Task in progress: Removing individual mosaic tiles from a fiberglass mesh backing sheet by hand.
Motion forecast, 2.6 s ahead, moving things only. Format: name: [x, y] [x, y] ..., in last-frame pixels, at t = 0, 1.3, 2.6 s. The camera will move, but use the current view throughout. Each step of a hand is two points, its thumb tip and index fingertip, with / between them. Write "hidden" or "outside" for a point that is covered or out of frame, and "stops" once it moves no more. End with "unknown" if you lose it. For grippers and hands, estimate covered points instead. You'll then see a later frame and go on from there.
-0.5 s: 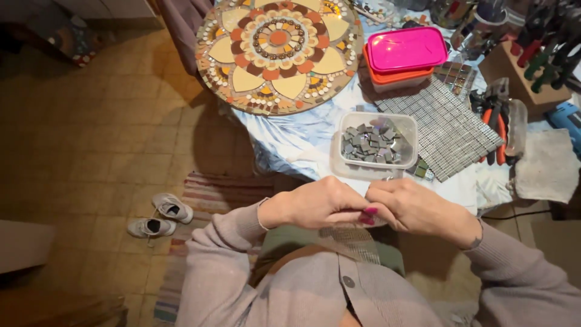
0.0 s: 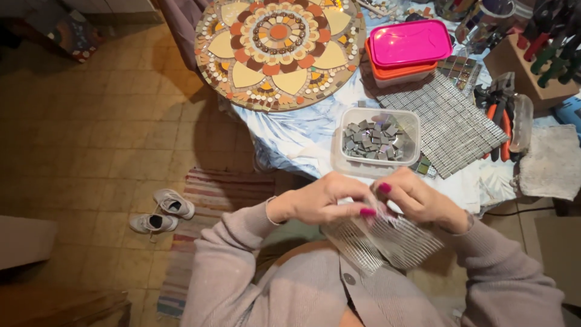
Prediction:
white fiberglass mesh sheet: [379, 239] [358, 222] [345, 220]
small gray mosaic tile: hidden [353, 177] [388, 173]
left hand: [370, 214]/[380, 215] [362, 194]/[370, 188] [347, 175]/[353, 156]
right hand: [384, 185]/[390, 214] [379, 162]/[384, 186] [396, 175]/[390, 165]

